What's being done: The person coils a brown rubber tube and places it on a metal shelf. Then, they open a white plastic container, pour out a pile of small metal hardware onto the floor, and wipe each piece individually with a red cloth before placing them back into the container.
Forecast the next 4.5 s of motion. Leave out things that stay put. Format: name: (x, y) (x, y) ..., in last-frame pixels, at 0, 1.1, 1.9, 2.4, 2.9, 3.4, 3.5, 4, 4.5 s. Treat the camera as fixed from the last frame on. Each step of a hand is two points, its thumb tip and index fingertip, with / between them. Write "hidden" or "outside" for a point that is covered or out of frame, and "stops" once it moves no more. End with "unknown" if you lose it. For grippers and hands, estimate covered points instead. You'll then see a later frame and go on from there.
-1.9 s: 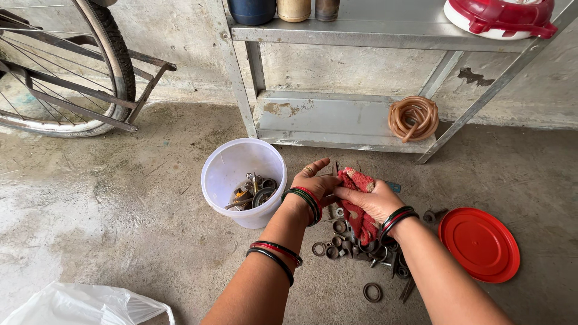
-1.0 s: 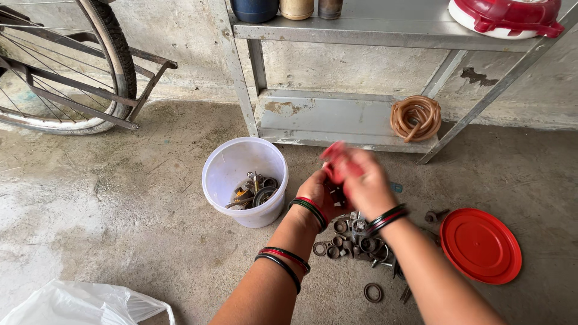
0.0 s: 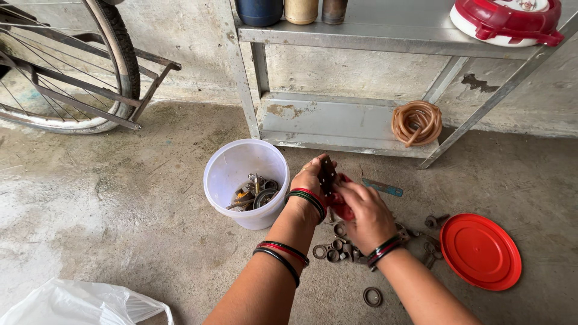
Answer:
red cloth: (341, 200) (338, 202) (374, 229) (375, 221) (365, 166) (337, 210) (342, 214) (342, 178) (352, 205)
rusty flat metal hinge: (327, 176) (328, 176) (279, 193) (248, 204) stops
long narrow metal hinge: hidden hidden (352, 205) (352, 205) (333, 189) (316, 171) (315, 176) (335, 202) (329, 189)
left hand: (314, 160)/(326, 155) (319, 155)/(329, 163) (277, 193)/(275, 179) (339, 167)/(324, 157) (322, 170)/(343, 174) (311, 160)/(322, 159) (310, 163)/(315, 161) (331, 173)/(336, 172) (318, 170)/(322, 173)
right hand: (349, 213)/(340, 186) (343, 207)/(339, 192) (364, 223)/(376, 221) (362, 207)/(362, 203) (369, 148)/(361, 150) (340, 213)/(335, 189) (344, 215)/(341, 200) (351, 188)/(342, 161) (350, 206)/(346, 189)

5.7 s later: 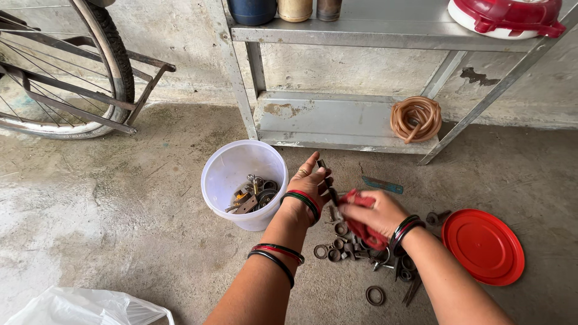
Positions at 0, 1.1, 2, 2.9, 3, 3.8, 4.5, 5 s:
red cloth: (363, 219) (357, 220) (341, 196) (366, 191) (369, 192) (412, 209) (397, 209) (384, 177)
long narrow metal hinge: (327, 181) (333, 183) (329, 166) hidden hidden (237, 198) stops
handful of metal rings and fittings: hidden hidden hidden hidden hidden hidden (355, 214) (366, 203)
left hand: (323, 170)/(317, 155) (324, 170)/(324, 155) (323, 161)/(325, 148) (266, 157)/(267, 147) (266, 174)/(268, 161) (374, 249)/(369, 234) (362, 222)/(357, 221) (366, 190)/(364, 194)
right hand: (345, 209)/(348, 210) (345, 209)/(346, 209) (344, 197)/(335, 174) (370, 182)/(366, 178) (373, 182)/(369, 177) (417, 201)/(412, 194) (402, 198)/(398, 196) (382, 178)/(386, 176)

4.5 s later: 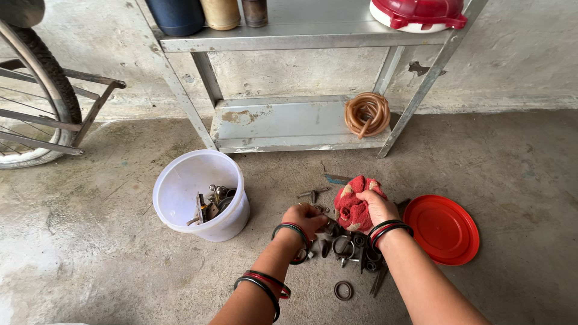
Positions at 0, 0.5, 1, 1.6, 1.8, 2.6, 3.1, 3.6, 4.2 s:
red cloth: (356, 203) (339, 173) (311, 190) (266, 188) (289, 193) (275, 217) (307, 177) (303, 205) (353, 207)
handful of metal rings and fittings: (318, 212) (322, 200) (293, 199) (276, 200) (269, 201) (266, 191) (261, 181) (242, 189) (219, 200)
left hand: (324, 220)/(320, 218) (323, 188)/(321, 192) (281, 168)/(305, 170) (265, 174)/(282, 170) (268, 162)/(279, 161) (263, 175)/(283, 178) (254, 165)/(261, 171) (222, 181)/(213, 173) (323, 211)/(326, 198)
right hand: (359, 192)/(357, 191) (336, 175)/(340, 173) (310, 172)/(306, 173) (264, 196)/(271, 185) (279, 185)/(277, 180) (282, 219)/(264, 196) (306, 174)/(305, 163) (299, 193)/(298, 187) (351, 198)/(348, 191)

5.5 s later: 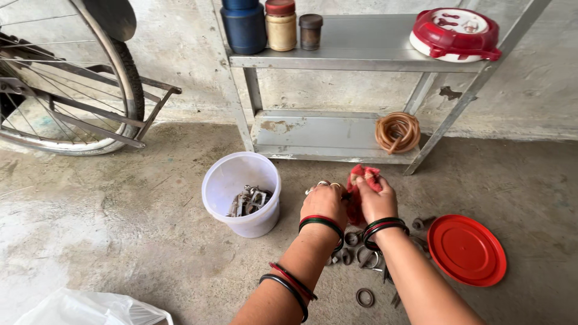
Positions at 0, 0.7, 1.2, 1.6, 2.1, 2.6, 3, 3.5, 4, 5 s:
red cloth: (360, 188) (359, 234) (371, 232) (342, 178) (346, 172) (320, 173) (322, 166) (341, 219) (347, 223) (313, 196)
metal ring clamp: (344, 195) (252, 207) stops
small dark metal fittings: hidden (337, 217) (340, 216) (325, 201) (318, 192) (309, 180) (301, 168) (237, 192) stops
rusty metal bolt: hidden (317, 218) (317, 218) (317, 218) (317, 218) (317, 218) (317, 218) (317, 218) (323, 203) hidden
left hand: (345, 200)/(343, 193) (305, 183)/(306, 175) (340, 212)/(335, 205) (310, 181)/(326, 180) (330, 175)/(343, 178) (305, 175)/(299, 179) (292, 160)/(291, 163) (274, 174)/(254, 164) (330, 199)/(323, 194) (311, 184)/(307, 183)
right hand: (359, 175)/(361, 174) (363, 243)/(366, 238) (361, 241)/(360, 238) (329, 170)/(328, 171) (339, 172)/(341, 170) (317, 167)/(308, 172) (323, 149)/(316, 155) (333, 231)/(341, 226) (342, 228)/(352, 236) (320, 198)/(316, 190)

